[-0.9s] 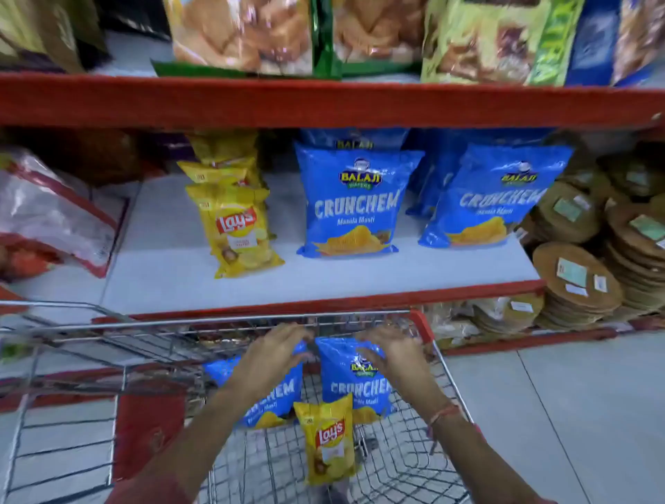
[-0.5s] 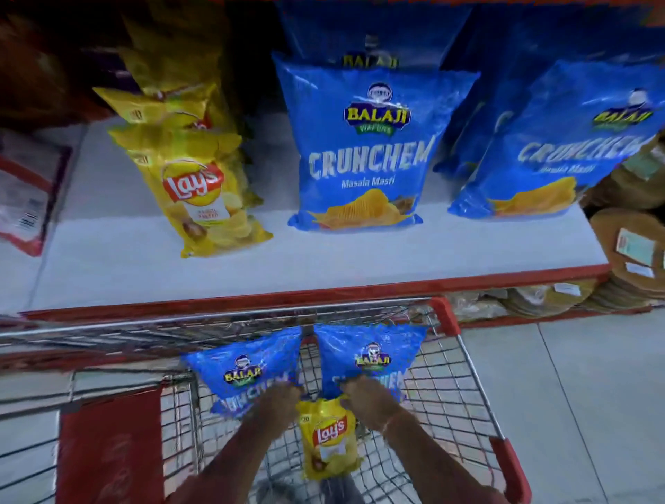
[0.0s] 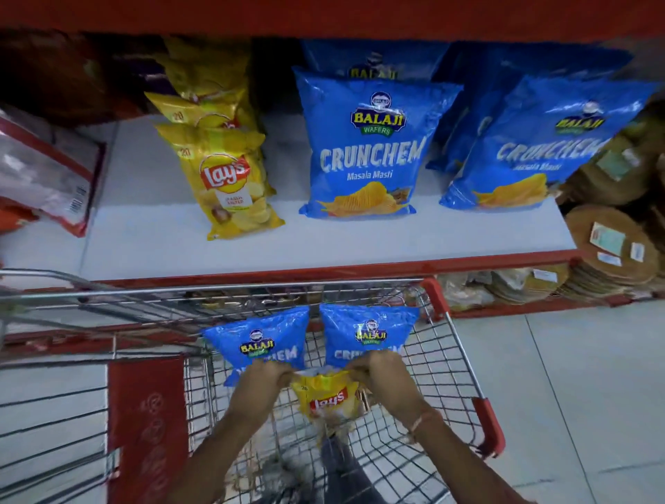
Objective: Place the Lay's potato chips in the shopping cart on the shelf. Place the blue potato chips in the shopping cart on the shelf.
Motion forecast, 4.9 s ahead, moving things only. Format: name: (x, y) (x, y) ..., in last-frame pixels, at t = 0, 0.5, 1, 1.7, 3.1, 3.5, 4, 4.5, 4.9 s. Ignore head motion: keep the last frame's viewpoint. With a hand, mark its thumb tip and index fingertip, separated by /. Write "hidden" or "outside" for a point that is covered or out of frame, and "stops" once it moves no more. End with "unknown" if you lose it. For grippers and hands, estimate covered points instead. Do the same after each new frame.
yellow Lay's chips bag: (328, 398) (266, 271) (258, 221) (250, 216) stops
blue Balaji Crunchem chips bag: (260, 345) (260, 345) (260, 345) (264, 348) (427, 255) (452, 199) (451, 205) stops
blue Balaji Crunchem chips bag: (367, 334) (367, 334) (367, 334) (367, 334) (367, 334) (367, 334) (367, 334) (367, 351) (376, 365)
left hand: (296, 371)/(300, 375) (202, 255)/(207, 243) (200, 187)/(200, 175) (221, 349)/(237, 327) (361, 193)/(365, 189) (414, 141)/(409, 137) (402, 267)/(386, 259) (325, 355)/(334, 328) (337, 352)/(347, 345)
right hand: (348, 371)/(345, 364) (310, 243)/(311, 229) (285, 183)/(287, 168) (303, 303)/(306, 300) (565, 178)/(574, 173) (551, 135)/(570, 125) (488, 251)/(494, 243) (415, 319)/(407, 297) (451, 345)/(436, 341)

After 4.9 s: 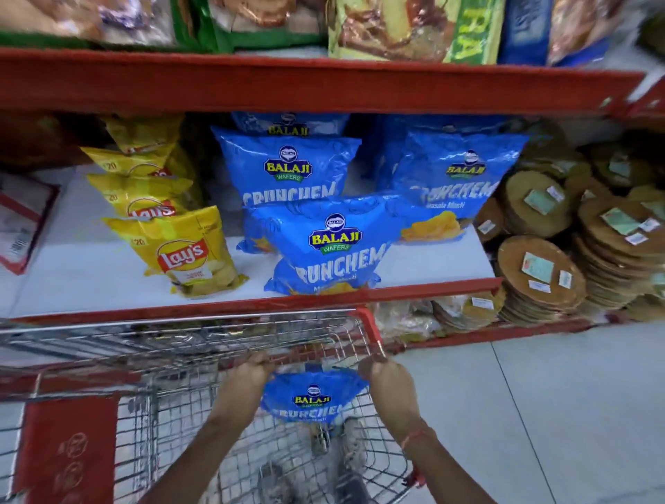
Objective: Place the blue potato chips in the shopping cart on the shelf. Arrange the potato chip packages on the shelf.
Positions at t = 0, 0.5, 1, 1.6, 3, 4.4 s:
blue Balaji Crunchem chips bag: (329, 245) (329, 245) (329, 245) (329, 245) (325, 248) (294, 251)
blue Balaji Crunchem chips bag: (312, 396) (373, 332) (490, 230) (488, 238) (488, 238) (444, 242)
left hand: (266, 383)/(276, 375) (320, 289)/(329, 283) (453, 194)/(458, 191) (356, 191)/(344, 180) (257, 196)/(264, 179) (403, 198)/(403, 199)
right hand: (376, 373)/(363, 370) (481, 297)/(472, 288) (628, 176)/(616, 166) (430, 177)/(437, 151) (372, 209)/(372, 169) (526, 221)/(508, 194)

